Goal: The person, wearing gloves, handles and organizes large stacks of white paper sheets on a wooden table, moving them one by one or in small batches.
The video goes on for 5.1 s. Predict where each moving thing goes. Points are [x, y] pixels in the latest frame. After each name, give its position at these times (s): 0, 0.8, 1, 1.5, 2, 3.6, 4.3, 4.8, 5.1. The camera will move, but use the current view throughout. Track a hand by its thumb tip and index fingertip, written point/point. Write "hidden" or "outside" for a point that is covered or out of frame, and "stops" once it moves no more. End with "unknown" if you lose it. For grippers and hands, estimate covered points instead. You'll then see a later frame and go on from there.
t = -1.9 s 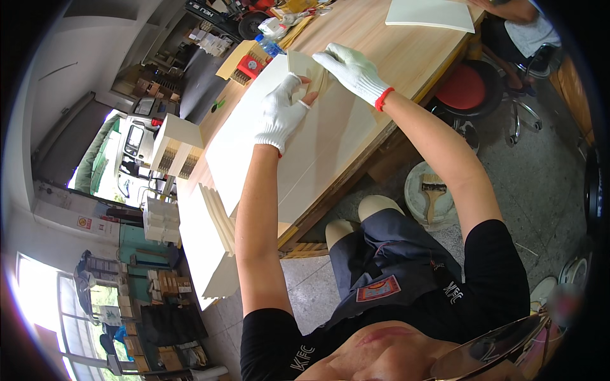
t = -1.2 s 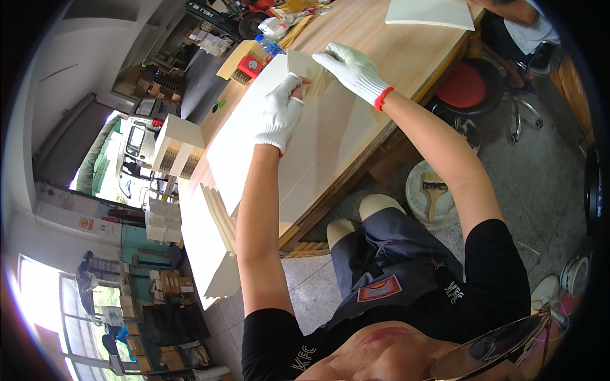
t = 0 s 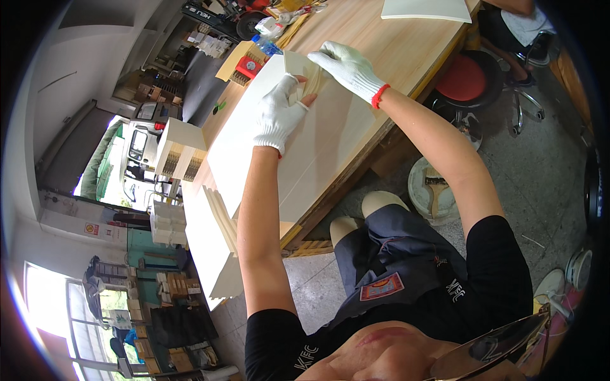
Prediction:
left hand: [315, 99]/[301, 81] [291, 89]/[296, 71] [290, 88]/[298, 77] [313, 93]/[301, 76] [303, 86]/[300, 73] [305, 90]/[302, 75] [302, 89]/[302, 71] [309, 92]/[306, 80] [305, 89]/[304, 78]
right hand: [310, 57]/[325, 65] [326, 69]/[339, 60] [305, 63]/[311, 57] [311, 54]/[319, 59] [310, 56]/[323, 63] stops

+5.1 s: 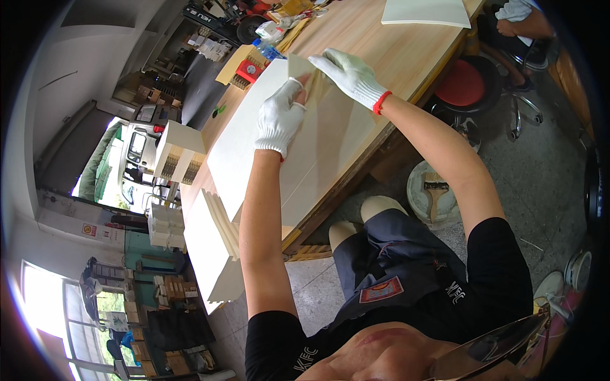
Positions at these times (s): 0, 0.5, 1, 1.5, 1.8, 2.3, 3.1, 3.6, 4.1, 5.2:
batch of white paper sheets: [251, 136] [251, 136] [252, 136] [251, 136] [254, 135] [254, 129] [177, 194] [161, 223] [186, 233] [205, 255]
left hand: [306, 93]/[305, 83] [313, 99]/[306, 87] [303, 93]/[304, 80] [313, 100]/[306, 87] [309, 107]/[309, 79] [293, 115]/[278, 82] [140, 223]/[136, 214] [123, 249]/[117, 235] [166, 283]/[158, 278] [211, 295]/[204, 287]
right hand: [313, 60]/[326, 69] [314, 61]/[327, 70] [313, 62]/[325, 69] [315, 64]/[325, 69] [314, 64]/[326, 61] [323, 130]/[304, 99] [254, 224]/[235, 186] [180, 233]/[153, 221] [175, 227]/[169, 216] [236, 252]/[235, 242]

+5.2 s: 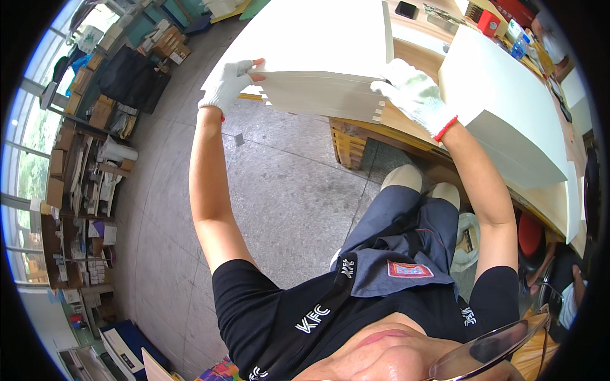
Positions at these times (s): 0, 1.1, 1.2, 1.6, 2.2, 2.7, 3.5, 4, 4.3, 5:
batch of white paper sheets: [310, 38] [326, 26] stops
batch of white paper sheets: [505, 95] [505, 95] [505, 95] [505, 95] [498, 76] stops
left hand: [262, 77]/[262, 61] [248, 74]/[248, 53] [278, 51]/[282, 22] [524, 112]/[536, 106] [547, 141]/[550, 137] [548, 152]/[553, 139] [546, 148]/[551, 138] [547, 148]/[551, 139] [548, 147]/[551, 137] [553, 147]/[559, 140]
right hand: [375, 86]/[380, 76] [377, 109]/[370, 79] [391, 125]/[387, 91] [565, 157]/[569, 157] [569, 148]/[561, 149] [569, 151]/[558, 145] [569, 156]/[562, 146] [567, 152]/[561, 145] stops

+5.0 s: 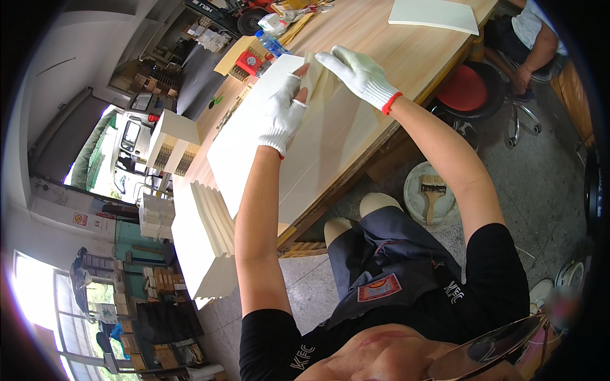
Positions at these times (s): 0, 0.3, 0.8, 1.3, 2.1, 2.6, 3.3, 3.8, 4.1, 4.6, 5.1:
left hand: [312, 91]/[309, 75] [319, 98]/[313, 85] [313, 92]/[311, 82] [311, 89]/[309, 78] [310, 88]/[313, 77] [320, 97]/[314, 82] [308, 88]/[312, 78] [319, 93]/[313, 76] [318, 91]/[314, 79] [314, 88]/[314, 76] [322, 98]/[314, 84]

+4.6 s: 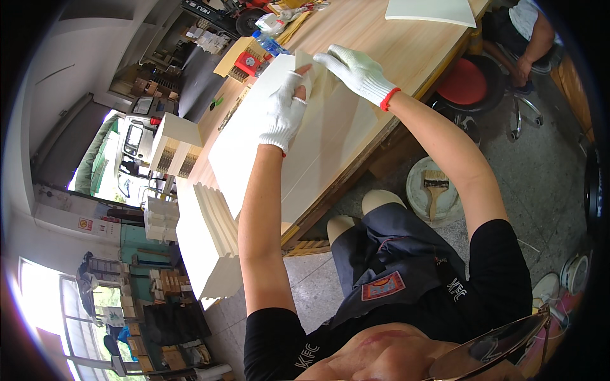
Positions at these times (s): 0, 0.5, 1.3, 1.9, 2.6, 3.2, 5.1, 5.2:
left hand: [309, 88]/[309, 76] [318, 97]/[309, 84] [315, 92]/[311, 80] [316, 93]/[310, 81] [311, 93]/[311, 76] [310, 92]/[313, 82] [319, 98]/[311, 85] [318, 97]/[312, 85]

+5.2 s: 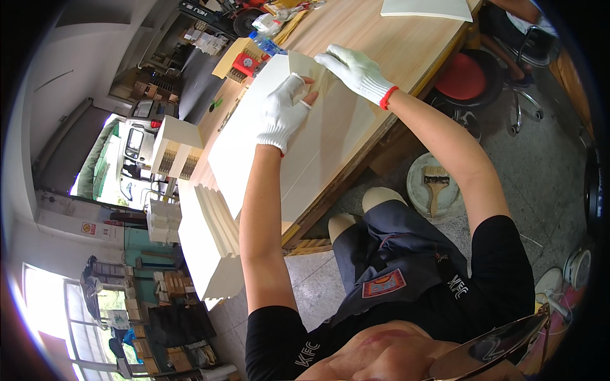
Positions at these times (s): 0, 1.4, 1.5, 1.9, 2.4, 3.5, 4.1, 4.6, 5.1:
batch of white paper sheets: [251, 132] [251, 132] [252, 132] [251, 132] [251, 133] [249, 131] [171, 202] [173, 205] [166, 243]
left hand: [314, 97]/[308, 84] [315, 99]/[309, 86] [315, 100]/[310, 85] [303, 94]/[309, 77] [310, 97]/[308, 83] [281, 105]/[272, 87] [131, 207]/[131, 199] [139, 229]/[138, 220] [103, 260]/[99, 228]
right hand: [318, 57]/[331, 63] [319, 58]/[333, 65] [319, 58]/[334, 65] [331, 75]/[345, 68] [317, 59]/[329, 66] [326, 126]/[308, 90] [260, 208]/[245, 164] [255, 221]/[229, 187] [170, 206]/[143, 189]

